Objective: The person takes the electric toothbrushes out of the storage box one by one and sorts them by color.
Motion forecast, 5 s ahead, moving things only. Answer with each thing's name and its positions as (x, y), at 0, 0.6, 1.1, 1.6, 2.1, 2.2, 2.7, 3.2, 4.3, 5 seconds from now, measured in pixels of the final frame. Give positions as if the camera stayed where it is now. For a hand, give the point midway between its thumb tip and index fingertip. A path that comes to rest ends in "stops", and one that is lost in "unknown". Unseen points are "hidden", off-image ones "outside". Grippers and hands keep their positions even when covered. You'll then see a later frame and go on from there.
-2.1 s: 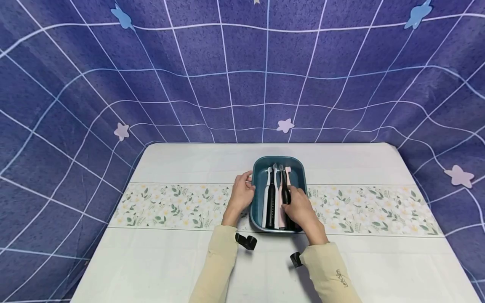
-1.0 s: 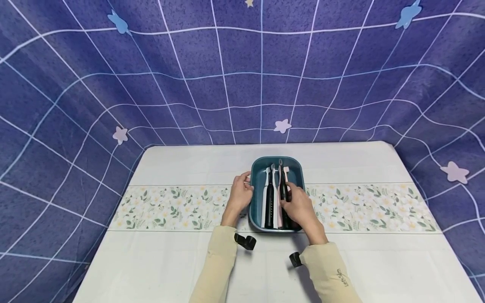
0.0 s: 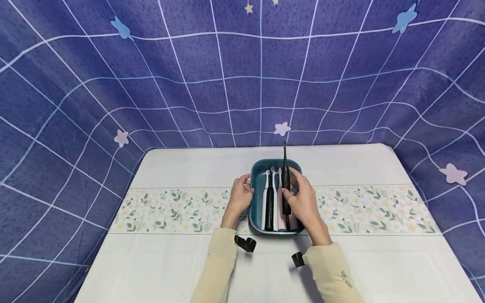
black electric toothbrush: (286, 180) (295, 169) (310, 156) (323, 155) (325, 159) (324, 160) (323, 161) (321, 161) stops
right hand: (281, 178) (291, 169) (307, 158) (319, 158) (320, 162) (320, 162) (319, 164) (317, 164) (316, 168) (319, 170)

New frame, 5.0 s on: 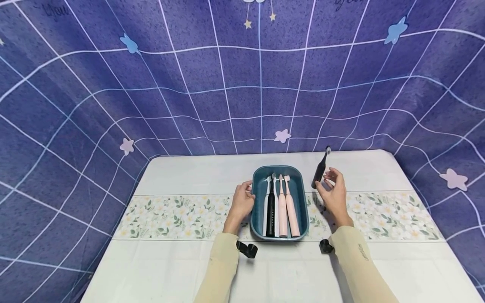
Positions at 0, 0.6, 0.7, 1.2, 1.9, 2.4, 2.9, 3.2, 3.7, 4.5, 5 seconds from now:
right hand: (319, 175) (326, 175) (325, 174) (311, 179) (288, 185) (276, 191) (271, 196) (268, 198) (263, 198) stops

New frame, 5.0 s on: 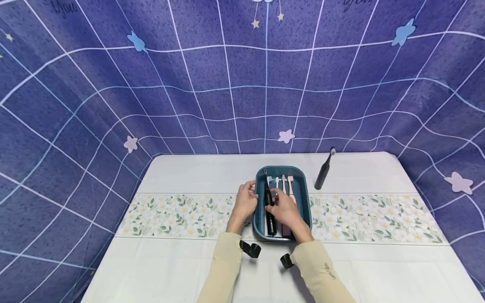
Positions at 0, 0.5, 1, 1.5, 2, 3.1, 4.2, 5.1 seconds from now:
black electric toothbrush with white markings: (269, 202) (271, 198) (274, 192) (276, 188) (281, 183) (309, 171) (336, 171) (341, 170)
right hand: (262, 197) (266, 193) (269, 188) (271, 185) (277, 181) (306, 172) (331, 175) (337, 174)

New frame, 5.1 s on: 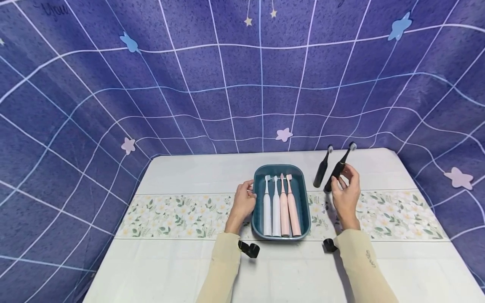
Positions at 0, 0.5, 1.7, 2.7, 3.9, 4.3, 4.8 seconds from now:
right hand: (335, 172) (335, 169) (331, 171) (337, 173) (308, 178) (296, 180) (279, 186)

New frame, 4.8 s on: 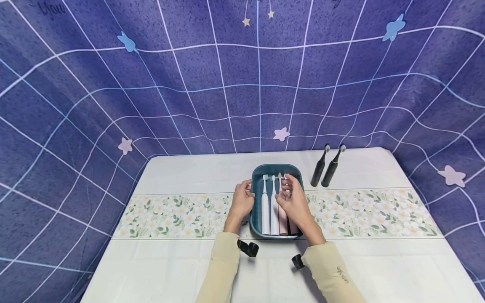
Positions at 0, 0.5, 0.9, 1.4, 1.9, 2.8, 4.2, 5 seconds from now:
white electric toothbrush: (264, 205) (264, 205) (264, 203) (263, 203) (262, 203) (261, 201) (269, 189) (292, 175)
right hand: (277, 185) (267, 192) (260, 196) (259, 196) (255, 200) (256, 199) (264, 185) (288, 173)

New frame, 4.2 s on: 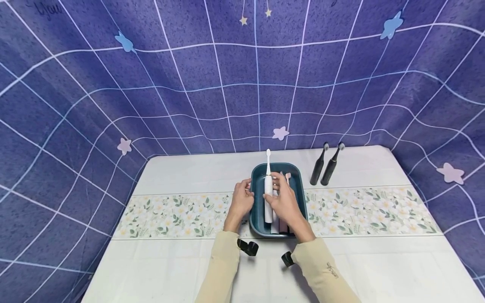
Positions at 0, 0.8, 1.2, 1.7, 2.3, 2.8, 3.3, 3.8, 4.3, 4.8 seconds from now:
white electric toothbrush: (268, 188) (292, 174) (308, 170) (324, 175) (324, 178) (320, 181) (319, 183) stops
right hand: (263, 184) (287, 172) (304, 169) (320, 173) (320, 179) (316, 182) (315, 183) (314, 185) (314, 185) (318, 185)

